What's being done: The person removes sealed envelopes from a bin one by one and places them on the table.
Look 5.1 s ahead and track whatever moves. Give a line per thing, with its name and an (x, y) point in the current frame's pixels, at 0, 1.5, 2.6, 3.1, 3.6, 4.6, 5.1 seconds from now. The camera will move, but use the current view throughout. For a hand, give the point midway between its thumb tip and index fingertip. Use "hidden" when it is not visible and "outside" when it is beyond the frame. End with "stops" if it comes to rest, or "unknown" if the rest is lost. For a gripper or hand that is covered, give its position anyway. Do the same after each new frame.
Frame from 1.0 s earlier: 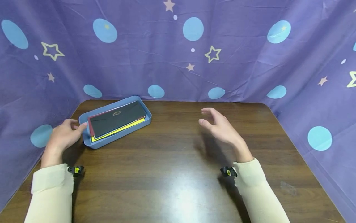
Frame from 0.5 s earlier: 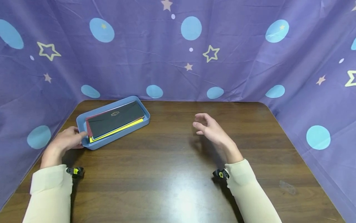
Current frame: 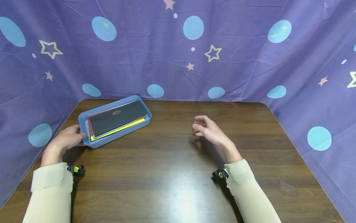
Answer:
blue plastic tray: hidden (139, 126) (155, 132) stops
dark green envelope: hidden (142, 123) (158, 129) stops
dark red envelope: hidden (115, 126) (131, 128) (131, 129) (152, 119) stops
right hand: (190, 122) (190, 124) (183, 135) (184, 140) (182, 141) stops

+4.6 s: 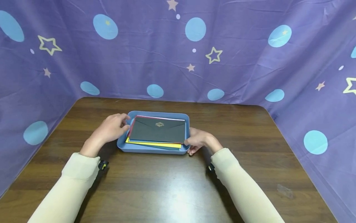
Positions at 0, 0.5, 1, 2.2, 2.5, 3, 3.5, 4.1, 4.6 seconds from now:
dark green envelope: (158, 130) (158, 130) (157, 133) (155, 133) (156, 135) (156, 135) (156, 135) (148, 121) (127, 102)
left hand: (126, 122) (133, 119) (136, 125) (135, 127) (133, 129) (133, 132) (133, 131) (124, 115) (102, 97)

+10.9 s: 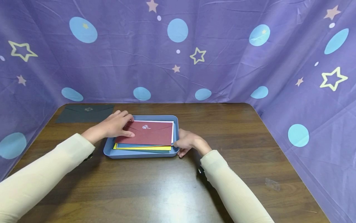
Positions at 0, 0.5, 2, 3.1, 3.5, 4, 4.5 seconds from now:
dark red envelope: (145, 133) (145, 137) (143, 141) (143, 141) (142, 141) (140, 139) (136, 134)
left hand: (131, 129) (130, 132) (127, 133) (117, 139) (116, 138) (116, 132) (112, 123)

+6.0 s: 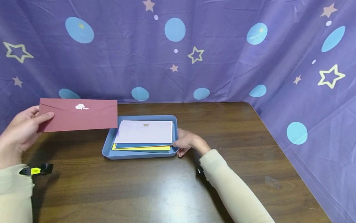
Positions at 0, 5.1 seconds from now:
dark red envelope: (78, 115) (69, 136)
left hand: (49, 110) (52, 120)

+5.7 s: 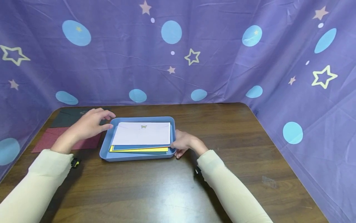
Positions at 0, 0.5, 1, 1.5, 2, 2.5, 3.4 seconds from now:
lavender envelope: (142, 134) (142, 134) (142, 134) (142, 138) (141, 141) stops
left hand: (110, 122) (124, 128) (126, 130) (125, 134) (124, 136) (123, 136) (116, 140)

